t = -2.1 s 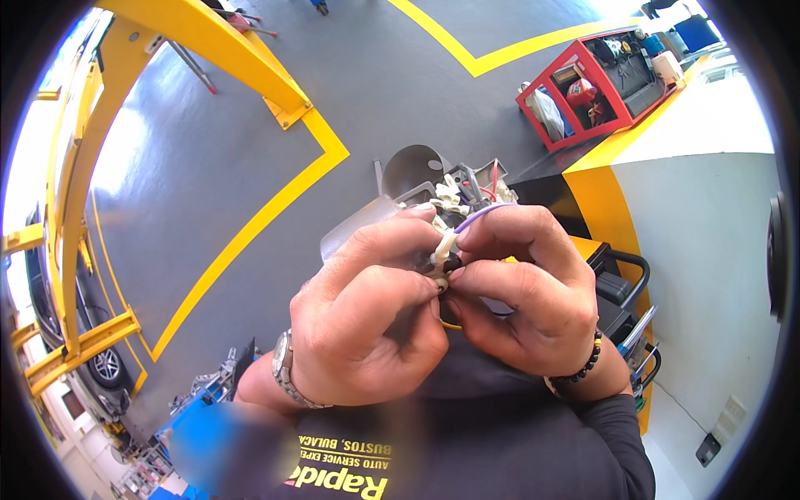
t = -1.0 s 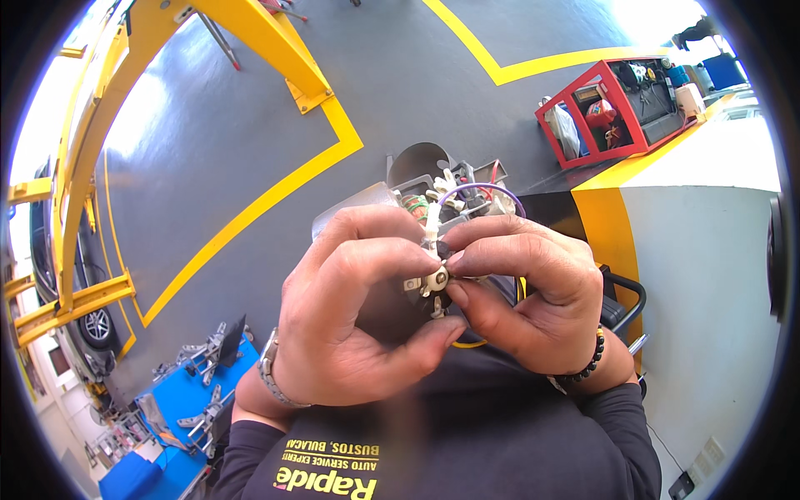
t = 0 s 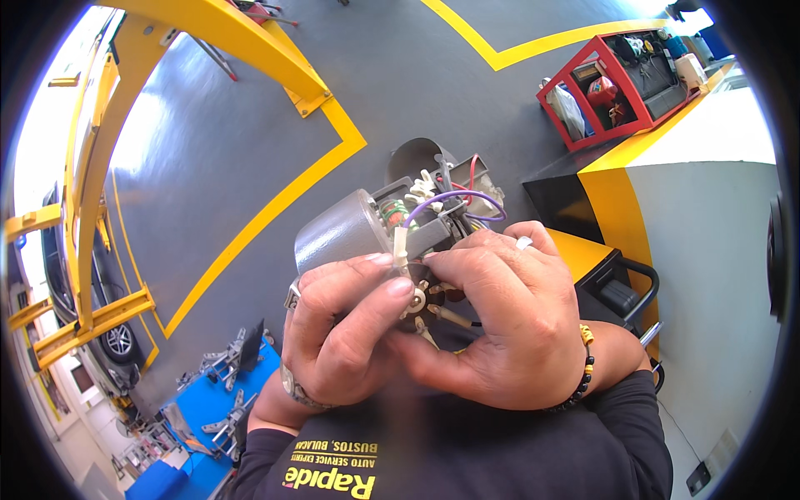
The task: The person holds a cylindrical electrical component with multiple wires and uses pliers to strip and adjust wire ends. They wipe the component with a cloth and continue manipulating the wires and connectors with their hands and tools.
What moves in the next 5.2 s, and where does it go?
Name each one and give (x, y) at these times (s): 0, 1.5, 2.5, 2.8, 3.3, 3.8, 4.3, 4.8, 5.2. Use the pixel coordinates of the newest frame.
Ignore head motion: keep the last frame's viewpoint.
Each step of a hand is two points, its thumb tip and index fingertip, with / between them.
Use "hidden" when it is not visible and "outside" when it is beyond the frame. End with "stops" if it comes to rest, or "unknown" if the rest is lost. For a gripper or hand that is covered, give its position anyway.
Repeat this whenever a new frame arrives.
round rotary switch with coloured wires: (415, 299) (399, 270) (455, 241) (458, 238) (409, 273) (406, 276) (402, 278) (420, 274) (427, 280)
blue-handled long-nose pliers: hidden hidden hidden hidden hidden hidden hidden outside (660, 38)
left hand: (417, 311)/(404, 283) (403, 291)/(390, 261) (465, 276)/(463, 234) (461, 270)/(456, 227) (427, 293)/(409, 266) (419, 295)/(408, 268) (407, 298)/(406, 276) (411, 302)/(425, 271) (424, 312)/(416, 264)

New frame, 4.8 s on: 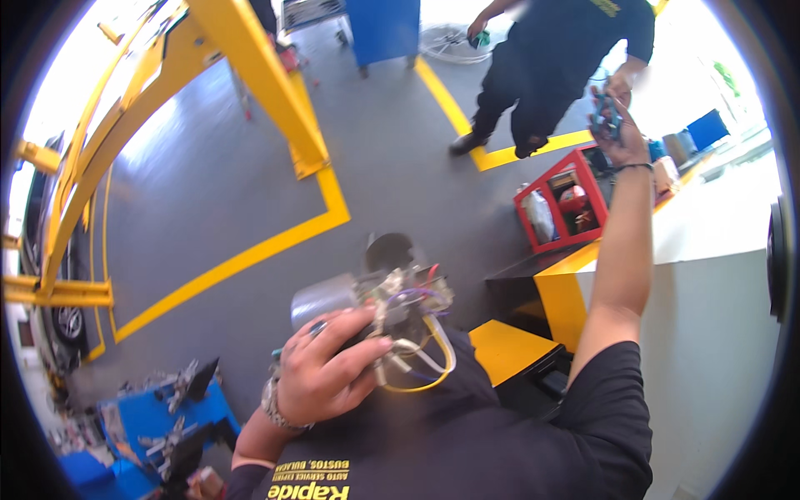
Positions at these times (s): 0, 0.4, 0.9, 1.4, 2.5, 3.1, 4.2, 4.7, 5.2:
round rotary switch with coloured wires: (381, 343) (386, 347) (378, 348) (372, 356) (371, 371) (368, 367) (360, 374) stops
blue-handled long-nose pliers: (608, 115) (599, 173) (489, 348) (478, 333) (478, 344) (482, 343) (478, 364) (468, 368) (467, 369)
left hand: (371, 363)/(386, 340) (380, 371)/(381, 334) (381, 369)/(373, 336) (366, 374)/(367, 359) (361, 376)/(357, 376) (361, 382)/(362, 366) (348, 391)/(345, 371) stops
right hand: (610, 97)/(597, 96) (613, 188)/(602, 180) (514, 351)/(550, 348) (513, 341)/(544, 333) (512, 342)/(544, 320) (545, 338)/(569, 310) (580, 339)/(589, 326) (560, 348)/(572, 361) (559, 368)/(563, 360)

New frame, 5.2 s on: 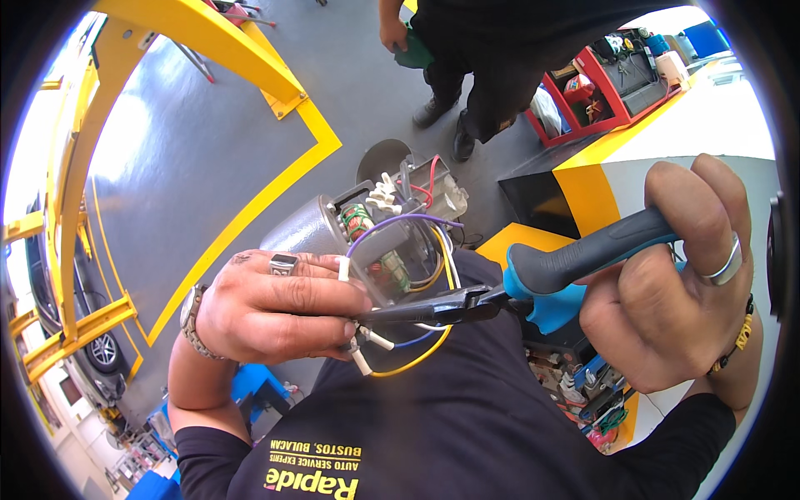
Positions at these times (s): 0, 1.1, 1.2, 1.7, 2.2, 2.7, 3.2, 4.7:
round rotary switch with coloured wires: (356, 325) (348, 327) (343, 327) (350, 322) (344, 289) (356, 312) (353, 309) hidden
blue-handled long-nose pliers: (500, 297) (489, 286) (483, 287) (476, 268) (473, 246) (472, 242) (479, 246) (549, 243)
left hand: (345, 346)/(334, 329) (343, 358)/(328, 320) (345, 359)/(325, 320) (354, 328)/(356, 298) (344, 313)/(335, 267) (359, 297)/(318, 258) (366, 302)/(320, 262) (397, 261)/(382, 186)
right hand: (621, 289)/(634, 281) (522, 303)/(549, 278) (516, 302)/(539, 276) (506, 265)/(519, 245) (508, 253)/(511, 232) (520, 253)/(524, 232) (537, 246)/(540, 234) (564, 260)/(563, 242)

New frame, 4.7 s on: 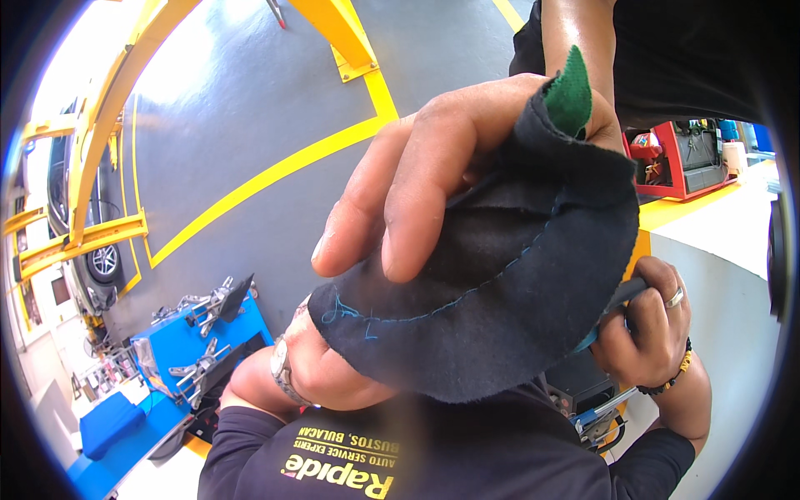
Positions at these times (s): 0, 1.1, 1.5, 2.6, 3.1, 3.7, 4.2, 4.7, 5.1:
round rotary switch with coloured wires: hidden (440, 331) (436, 329) (459, 354) (471, 354) (482, 364) stops
blue-handled long-nose pliers: (606, 312) (564, 332) (559, 333) (557, 336) (559, 335) (565, 328) (567, 325) (551, 325) (551, 325)
left hand: (489, 299)/(507, 224) (422, 355)/(431, 286) (432, 345)/(435, 276) (451, 326)/(456, 237) (463, 333)/(467, 239) (493, 340)/(502, 239) (495, 338)/(505, 233) (489, 341)/(499, 228) (502, 347)/(516, 224)
right hand: (611, 330)/(620, 319) (602, 345)/(623, 328) (603, 347)/(621, 331) (610, 364)/(624, 339) (611, 363)/(620, 340) (616, 348)/(627, 325) (576, 309)/(567, 296) (585, 312)/(527, 298) (582, 309)/(523, 299)

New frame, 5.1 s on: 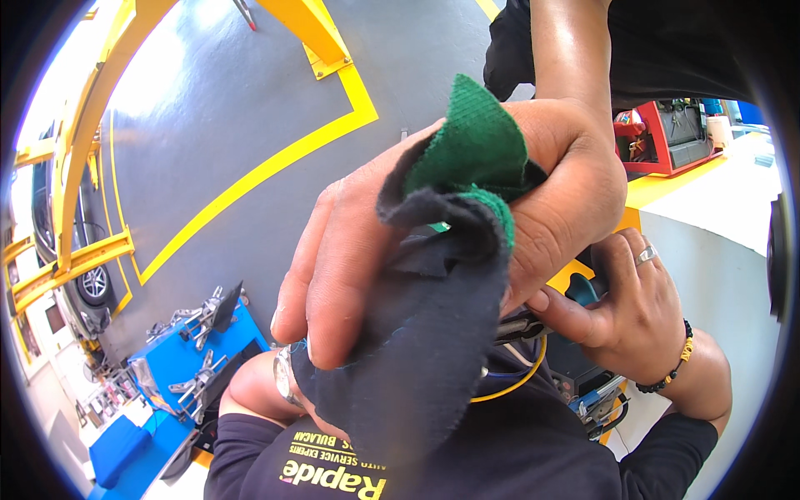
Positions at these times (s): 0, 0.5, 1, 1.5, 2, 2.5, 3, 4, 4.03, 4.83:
round rotary switch with coloured wires: (484, 367) (484, 368) (465, 354) (469, 356) (473, 360) (445, 346) (441, 348) (436, 349) (435, 350) (445, 316)
blue-handled long-nose pliers: (550, 315) (546, 312) (543, 308) (544, 305) (545, 304) (544, 306) (539, 294) (540, 300) (540, 300) (589, 282)
left hand: (505, 348)/(512, 219) (537, 338)/(543, 194) (499, 322)/(482, 173) (473, 312)/(446, 170) (482, 332)/(455, 182) (512, 329)/(473, 187) (492, 310)/(500, 190) (497, 334)/(484, 179) (496, 338)/(484, 180) (518, 310)/(537, 168)
right hand: (579, 295)/(520, 291) (568, 287)/(523, 278) (567, 275)/(524, 279) (567, 283)/(519, 287) (567, 279)/(527, 282) (566, 275)/(524, 282) (571, 259)/(526, 271) (584, 261)/(526, 276) (584, 262)/(526, 276) (635, 278)/(578, 223)

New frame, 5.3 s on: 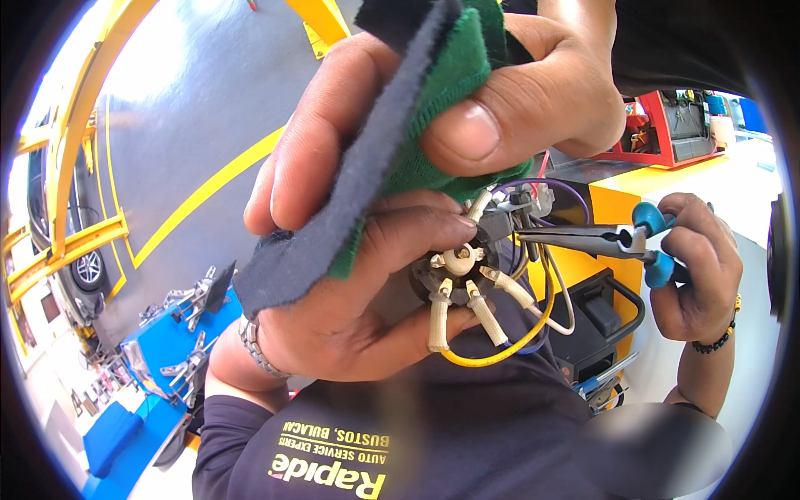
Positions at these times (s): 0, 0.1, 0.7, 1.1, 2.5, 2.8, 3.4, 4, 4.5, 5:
round rotary switch with coloured wires: (459, 260) (458, 261) (454, 283) (454, 285) (461, 287) (466, 289) (460, 285) (457, 285) (475, 292) (478, 292)
blue-handled long-nose pliers: (631, 241) (620, 246) (617, 276) (617, 282) (625, 295) (626, 303) (629, 312) (613, 286) (627, 302) (634, 302)
left hand: (466, 251)/(507, 166) (446, 245)/(484, 179) (428, 266)/(465, 270) (421, 250)/(469, 239) (409, 269)/(459, 248) (470, 288)/(493, 272) (406, 264)/(443, 258) (416, 280)/(456, 252) (450, 297)/(480, 245) (411, 231)/(355, 148)
right hand: (665, 263)/(667, 246) (659, 266)/(662, 255) (648, 283)/(673, 283) (655, 285)/(678, 285) (722, 287)/(729, 300) (711, 311)/(721, 315) (707, 324)/(722, 335) (677, 305)/(689, 290) (722, 308)/(731, 311) (713, 312)/(726, 311)

